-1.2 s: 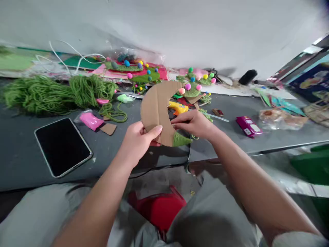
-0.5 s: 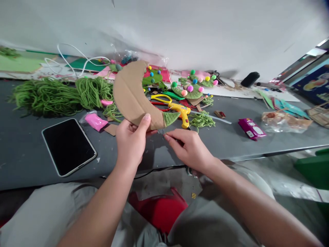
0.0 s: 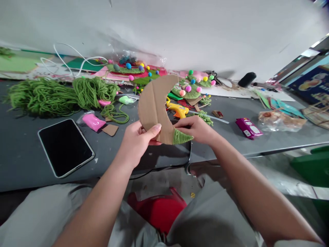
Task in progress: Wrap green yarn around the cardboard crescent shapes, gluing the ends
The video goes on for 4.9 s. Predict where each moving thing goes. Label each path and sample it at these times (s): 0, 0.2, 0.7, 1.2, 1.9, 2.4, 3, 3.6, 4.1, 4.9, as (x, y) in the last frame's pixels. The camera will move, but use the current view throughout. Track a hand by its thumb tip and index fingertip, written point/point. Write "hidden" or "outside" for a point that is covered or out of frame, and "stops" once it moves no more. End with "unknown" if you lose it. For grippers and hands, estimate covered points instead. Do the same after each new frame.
cardboard crescent with green yarn tip: (153, 111) (160, 116) (140, 102) (143, 106) (156, 114) (137, 102) (156, 113) (152, 110) (135, 102) (162, 113)
left hand: (164, 125)/(161, 124) (168, 130)/(163, 129) (157, 119)/(153, 122) (156, 118)/(155, 118) (166, 128)/(160, 131) (156, 119)/(151, 119) (165, 126)/(161, 125) (164, 124)/(159, 126) (154, 116)/(150, 115) (170, 129)/(166, 129)
right hand: (175, 131)/(172, 132) (177, 128)/(174, 129) (169, 135)/(168, 140) (174, 136)/(170, 140) (178, 129)/(177, 134) (168, 141)/(170, 150) (177, 133)/(172, 136) (173, 129)/(172, 134) (169, 134)/(166, 141) (179, 124)/(178, 127)

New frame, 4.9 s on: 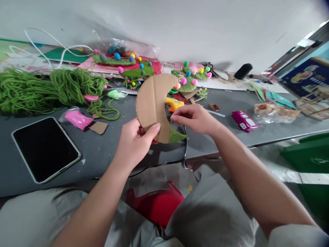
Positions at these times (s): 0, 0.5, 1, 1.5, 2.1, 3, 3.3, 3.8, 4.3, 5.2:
cardboard crescent with green yarn tip: (153, 107) (137, 96) (119, 90) (132, 108) (152, 113) (158, 107) (166, 111) (163, 132) (164, 137) (165, 141)
left hand: (162, 125)/(158, 125) (156, 119)/(150, 122) (156, 118)/(154, 115) (151, 116)/(150, 110) (155, 116)/(137, 111) (159, 129)/(166, 108) (154, 129)/(163, 113) (150, 122)/(155, 117) (158, 125)/(157, 128) (139, 120)/(137, 126)
right hand: (172, 119)/(172, 123) (166, 128)/(168, 135) (166, 122)/(165, 131) (168, 124)/(168, 132) (172, 125)/(172, 131) (162, 125)/(157, 123) (160, 123)/(157, 123) (163, 120)/(160, 121) (161, 125)/(159, 127) unknown

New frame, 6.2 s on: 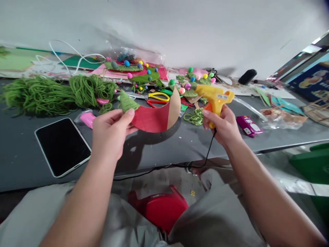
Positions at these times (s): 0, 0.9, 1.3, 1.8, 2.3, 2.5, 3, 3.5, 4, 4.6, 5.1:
cardboard crescent with green yarn tip: (154, 119) (167, 123) (167, 123) (167, 123) (168, 123) (168, 123) (169, 120) (136, 97) (152, 108) (140, 98) (158, 109)
yellow hot glue gun: (214, 97) (192, 117) (191, 117) (192, 117) (193, 117) (193, 117) (207, 107) (193, 107) (187, 109) (186, 111) (195, 113)
left hand: (137, 111)/(133, 113) (158, 119)/(158, 122) (158, 119)/(158, 121) (159, 119)/(159, 120) (159, 119)/(158, 120) (159, 119)/(158, 120) (158, 118)/(157, 120) (118, 102)/(97, 126) (131, 106)/(126, 111) (117, 100)/(112, 105) (139, 111)/(139, 116)
right hand: (202, 113)/(208, 110) (183, 129)/(188, 134) (184, 130)/(191, 136) (186, 133)/(193, 137) (187, 132)/(191, 135) (188, 131)/(189, 133) (194, 119)/(203, 124) (188, 114)/(193, 121) (183, 117)/(191, 121) (187, 120)/(191, 122) (188, 131)/(196, 137)

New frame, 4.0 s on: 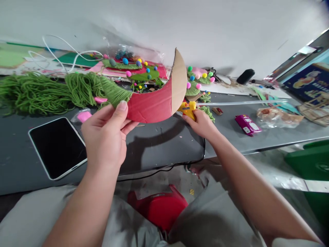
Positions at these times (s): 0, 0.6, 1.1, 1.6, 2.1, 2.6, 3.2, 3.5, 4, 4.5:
cardboard crescent with green yarn tip: (153, 106) (141, 96) (159, 108) (184, 104) (175, 99) (186, 98) (190, 99) (191, 99) (193, 99) (191, 103)
yellow hot glue gun: (187, 108) (186, 110) (198, 113) stops
left hand: (131, 105)/(126, 110) (117, 98)/(112, 104) (140, 110)/(139, 116) (155, 121)/(159, 123) (159, 123)/(160, 130) (171, 132)/(173, 134) (173, 142)/(175, 140) (176, 141)/(176, 142) (180, 139)/(183, 137) (180, 139)/(181, 138)
right hand: (184, 116)/(191, 120) (187, 120)/(191, 121) (189, 130)/(197, 137) (165, 135)/(164, 135) (173, 123)/(179, 137) (175, 129)/(172, 130) (178, 134)/(176, 135) (179, 136)/(178, 136) (180, 135)/(181, 135) (179, 133)/(180, 137)

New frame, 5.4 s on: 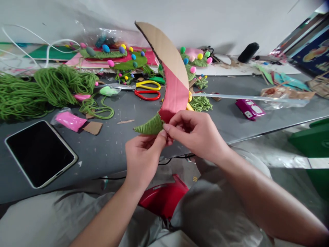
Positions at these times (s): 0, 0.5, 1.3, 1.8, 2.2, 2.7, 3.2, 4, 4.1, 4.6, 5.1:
cardboard crescent with green yarn tip: (175, 91) (177, 95) (178, 95) (179, 92) (179, 93) (179, 94) (179, 93) (177, 96) (169, 92) (122, 89) (151, 179)
left hand: (167, 131)/(170, 133) (168, 131)/(169, 132) (169, 132)/(171, 132) (169, 131)/(170, 131) (170, 132)/(171, 132) (169, 132)/(171, 131) (171, 131)/(172, 131) (164, 127)/(165, 130) (152, 121)/(153, 125) (72, 121)/(59, 125) (111, 148)/(110, 153)
right hand: (166, 127)/(170, 133) (169, 127)/(173, 129) (168, 127)/(172, 136) (171, 128)/(172, 137) (168, 127)/(172, 137) (169, 128)/(172, 137) (170, 128)/(173, 136) (178, 121)/(178, 123) (180, 120)/(179, 120) (181, 128)/(175, 129) (189, 125)/(181, 125)

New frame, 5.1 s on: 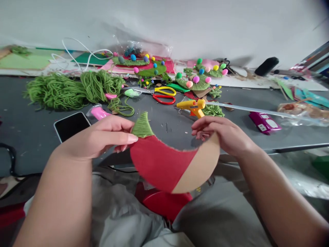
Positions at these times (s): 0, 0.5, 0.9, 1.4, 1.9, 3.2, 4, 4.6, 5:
cardboard crescent with green yarn tip: (167, 168) (182, 165) (185, 170) (185, 174) (184, 175) (183, 177) (184, 174) (182, 170) (182, 167)
left hand: (139, 138)/(136, 143) (171, 148)/(166, 157) (175, 149)/(174, 157) (173, 151)/(170, 158) (172, 150)/(169, 158) (173, 152)/(168, 159) (173, 153)/(169, 159) (174, 146)/(168, 153) (173, 144)/(164, 153)
right hand: (202, 129)/(195, 128) (192, 144)/(190, 142) (185, 149)/(181, 149) (182, 150)/(183, 151) (182, 151)/(182, 151) (181, 153)/(181, 153) (183, 151)/(186, 154) (187, 144)/(189, 142) (188, 134)/(188, 138)

